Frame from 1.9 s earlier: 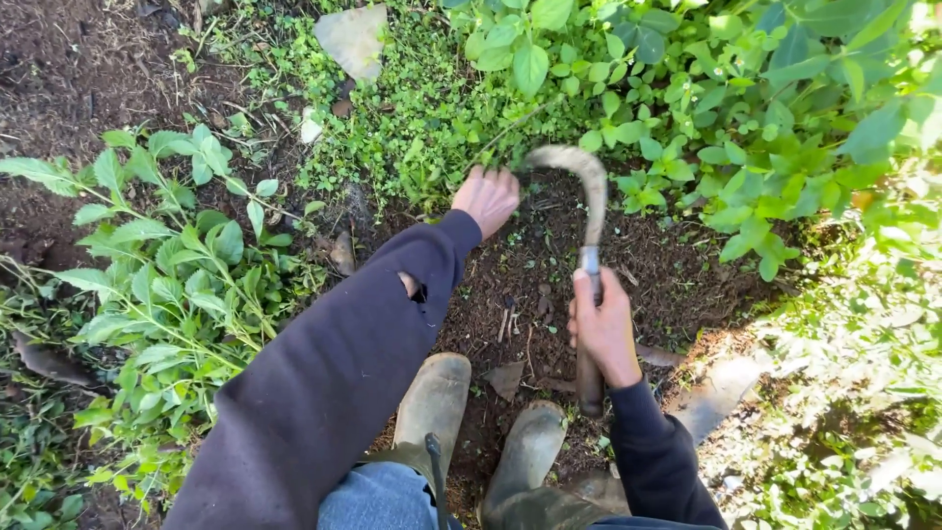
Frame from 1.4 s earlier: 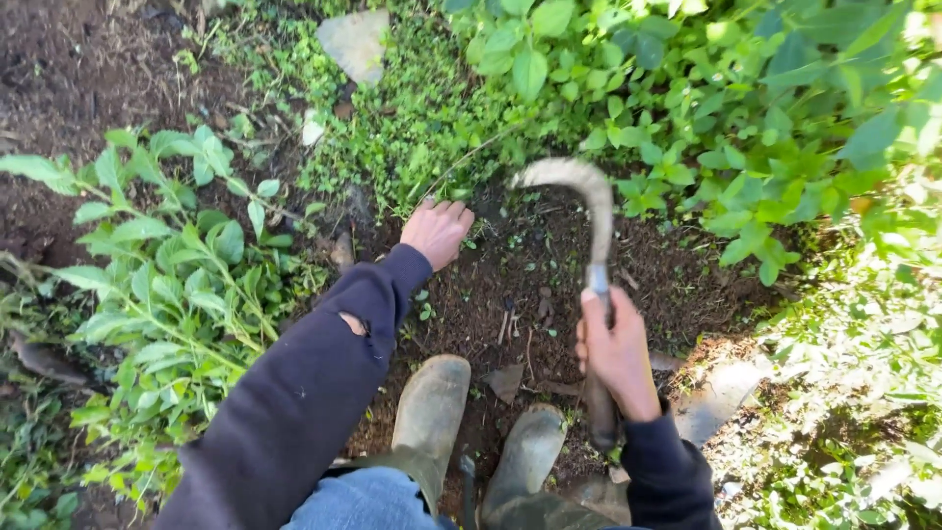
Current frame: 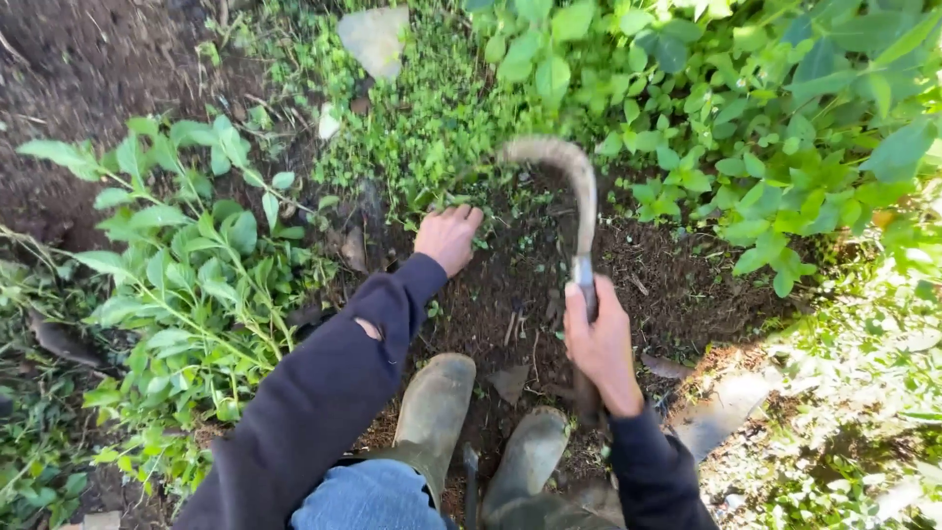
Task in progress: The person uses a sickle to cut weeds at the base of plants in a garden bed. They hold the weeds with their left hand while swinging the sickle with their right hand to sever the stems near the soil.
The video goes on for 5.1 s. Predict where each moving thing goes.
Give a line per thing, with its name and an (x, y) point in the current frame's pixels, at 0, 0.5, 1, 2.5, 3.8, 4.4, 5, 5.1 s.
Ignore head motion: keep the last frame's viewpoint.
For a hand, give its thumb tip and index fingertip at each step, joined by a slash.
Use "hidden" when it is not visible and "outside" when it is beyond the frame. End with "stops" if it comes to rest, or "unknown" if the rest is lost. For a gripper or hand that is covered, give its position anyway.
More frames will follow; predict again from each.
sickle with wooden handle: (583, 250) (552, 258) (572, 249) (551, 249) (616, 283) (631, 294) (615, 279) (602, 258)
handful of small green weeds: (459, 199) (464, 202) (469, 174) (433, 214) (461, 212) (467, 208) (435, 191) (442, 193)
left hand: (464, 235)/(472, 219) (466, 259)/(486, 225) (489, 200)/(490, 187) (444, 262)/(449, 229) (488, 250)/(497, 246) (534, 262)/(541, 204) (459, 228)/(463, 215) (463, 237)/(474, 226)
right hand: (569, 289)/(564, 293) (543, 291)/(538, 297) (559, 284)/(553, 288) (546, 281)/(540, 295) (600, 316)/(589, 320) (617, 326)/(603, 336) (598, 310)/(588, 324) (585, 291)/(579, 295)

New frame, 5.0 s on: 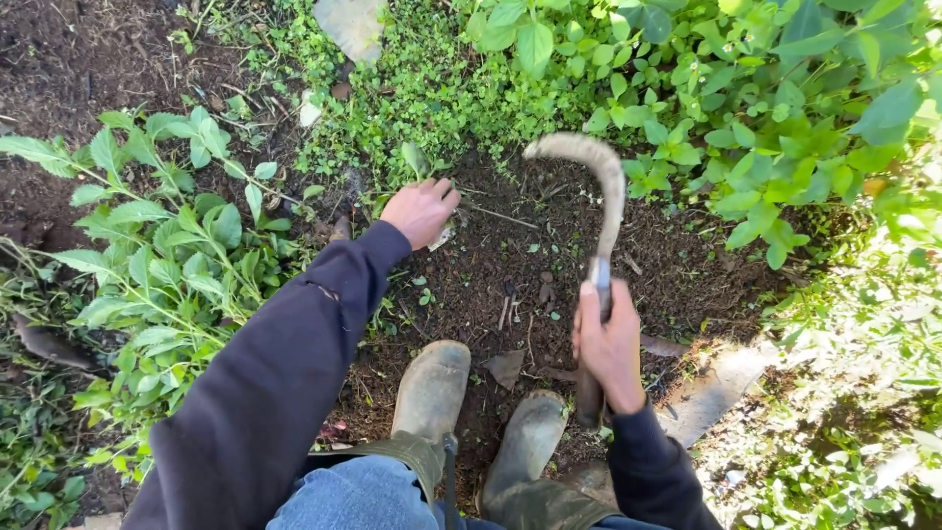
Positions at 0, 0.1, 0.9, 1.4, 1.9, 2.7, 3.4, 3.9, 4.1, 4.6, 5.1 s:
sickle with wooden handle: (603, 253) (590, 233) (565, 218) (605, 257) (615, 271) (546, 237) (520, 255) (521, 232) (507, 244) (533, 213) (490, 181)
handful of small green weeds: (419, 174) (427, 175) (446, 150) (492, 185) (477, 178) (405, 198) (377, 193) (367, 203) (365, 196) (375, 170) (353, 163)
left hand: (445, 211)/(449, 198) (450, 220)/(460, 208) (481, 175)/(480, 167) (511, 229)/(528, 214) (501, 221)/(505, 207) (437, 260)/(445, 218) (405, 227)/(413, 210) (414, 267)/(415, 224) (399, 246)/(406, 213) (421, 219)/(435, 166) (380, 194)/(383, 188)
right hand: (587, 286)/(578, 301) (574, 267)/(569, 272) (558, 247)/(559, 252) (592, 294)/(594, 301) (604, 309)/(600, 322) (532, 272)/(532, 278) (516, 287)/(518, 291) (509, 271)/(511, 273) (500, 276)/(503, 284) (523, 251)/(521, 257) (484, 222)/(484, 236)

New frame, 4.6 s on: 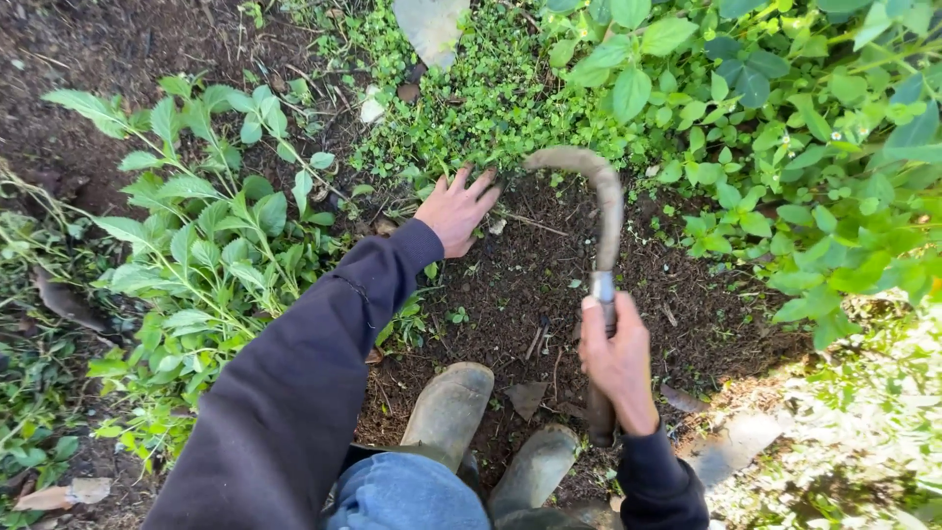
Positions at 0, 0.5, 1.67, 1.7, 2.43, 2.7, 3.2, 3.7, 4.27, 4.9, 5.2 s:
sickle with wooden handle: (603, 268) (575, 235) (578, 223) (579, 218) (547, 211) (563, 210) (575, 219) (542, 230) (552, 221) (547, 223) (513, 246)
handful of small green weeds: (434, 183) (409, 169) hidden hidden hidden hidden hidden hidden hidden hidden hidden
left hand: (470, 239)/(495, 190) (431, 204)/(434, 199) (481, 231)/(492, 203) (479, 228)/(491, 201) (463, 231)/(470, 205) (466, 234)/(474, 203) (470, 204)/(479, 182) (447, 229)/(457, 202) (427, 240)/(430, 212) (425, 234)/(451, 192) (421, 232)/(430, 201)
right hand: (588, 305)/(582, 308) (562, 275)/(557, 287) (560, 254)/(561, 271) (560, 247)/(561, 263) (540, 241)/(538, 259) (548, 239)/(547, 255) (561, 249)/(560, 268) (532, 253)/(529, 273) (536, 251)/(532, 270) (536, 251)/(531, 269) (508, 270)/(513, 294)

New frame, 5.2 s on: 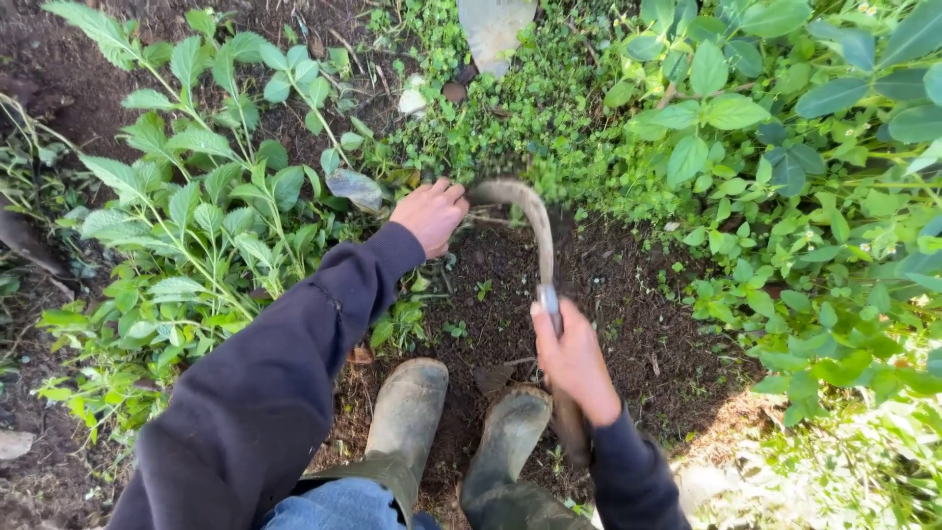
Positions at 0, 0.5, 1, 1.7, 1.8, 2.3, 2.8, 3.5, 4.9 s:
sickle with wooden handle: (546, 283) (551, 272) (563, 274) (522, 220) (515, 224) (509, 225) (500, 266) (500, 261) (464, 234)
left hand: (438, 237)/(454, 207) (379, 229)/(385, 208) (401, 250)/(418, 206) (419, 197)/(423, 180) (433, 193)/(441, 161) (367, 223)/(366, 215) (372, 217)/(362, 191) (398, 207)/(402, 197) (342, 195)/(341, 195)
right hand: (538, 307)/(535, 330) (534, 301)/(534, 320) (545, 301)/(542, 329) (507, 247)/(505, 262) (504, 252)/(501, 268) (496, 255)/(491, 270) (490, 295)/(490, 310) (493, 287)/(490, 305) (458, 263)/(462, 284)

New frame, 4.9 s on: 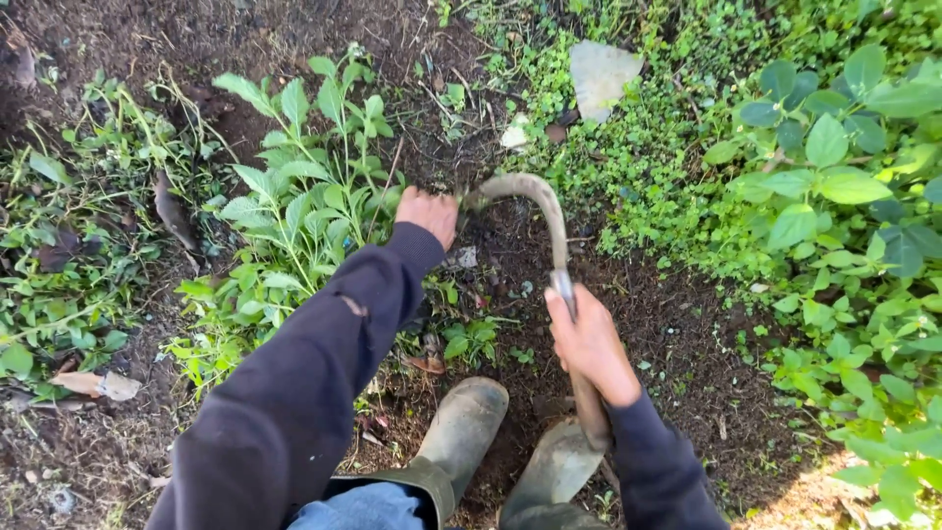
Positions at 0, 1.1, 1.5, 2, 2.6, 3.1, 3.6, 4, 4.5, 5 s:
sickle with wooden handle: (561, 269) (819, 419) (771, 386) (772, 375) (763, 368) (730, 354) (741, 366) (765, 341) (724, 341) (741, 344)
tuft of small-leaved weeds: hidden (646, 234) (667, 213) (680, 218) (654, 204) (635, 195) (661, 202) (656, 202) (614, 192) (587, 200)
left hand: (440, 217)/(437, 216) (632, 322)/(663, 319) (657, 248)/(674, 240) (660, 241)/(659, 239) (629, 229)/(636, 226) (610, 217)/(615, 214) (627, 223)/(646, 209) (638, 239)/(656, 226) (589, 221)/(589, 214) (584, 241)/(593, 224)
right hand: (553, 296)/(551, 316) (776, 446)/(762, 446) (734, 412)/(723, 413) (736, 391)/(722, 396) (727, 393)/(717, 400) (705, 373)/(688, 385) (708, 391)/(698, 397) (731, 360)/(717, 363) (701, 363)/(685, 374) (708, 367)/(694, 379)

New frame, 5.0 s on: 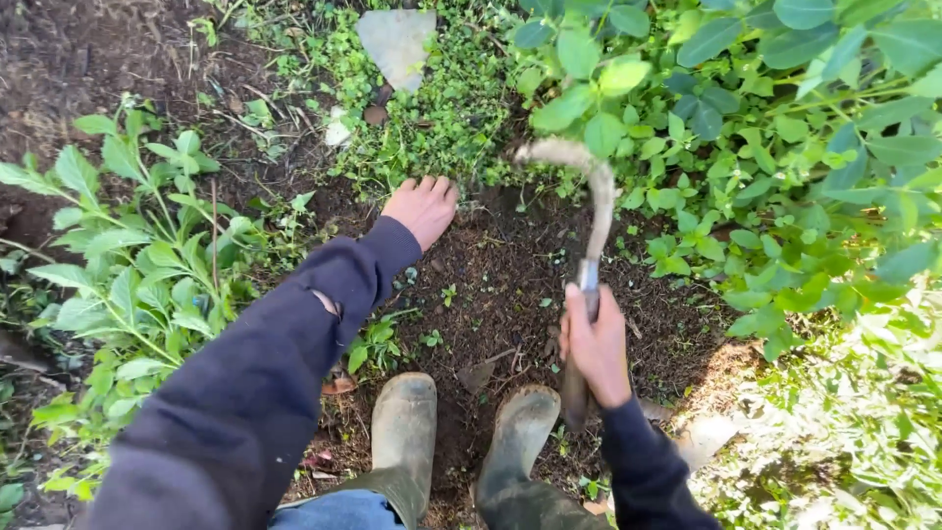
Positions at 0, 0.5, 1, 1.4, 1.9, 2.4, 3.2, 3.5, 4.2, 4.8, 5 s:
sickle with wooden handle: (592, 258) (592, 230) (553, 260) (543, 260) (546, 248) (593, 249) (571, 241) (555, 273) (514, 270) (551, 235) (536, 224)
tuft of small-leaved weeds: (427, 171) (418, 183) (419, 175) (419, 175) (419, 175) (419, 175) (477, 181) (426, 169) (402, 174) (403, 161) (403, 161)
left hand: (447, 210)/(449, 190) (440, 222)/(448, 209) (439, 224)/(448, 210) (441, 223)/(447, 209) (442, 225)/(448, 208) (451, 233)/(452, 214) (450, 200)/(476, 201) (414, 208)/(437, 201) (411, 228)/(420, 210) (416, 232)/(426, 177) (421, 230)/(428, 188)
right hand: (570, 290)/(566, 305) (569, 255)/(563, 271) (539, 289)/(532, 311) (529, 287)/(523, 306) (536, 278)/(530, 294) (572, 276)/(567, 292) (560, 268)/(550, 283) (549, 303)/(540, 315) (507, 297)/(502, 317) (536, 263)/(530, 279) (522, 246)/(518, 264)

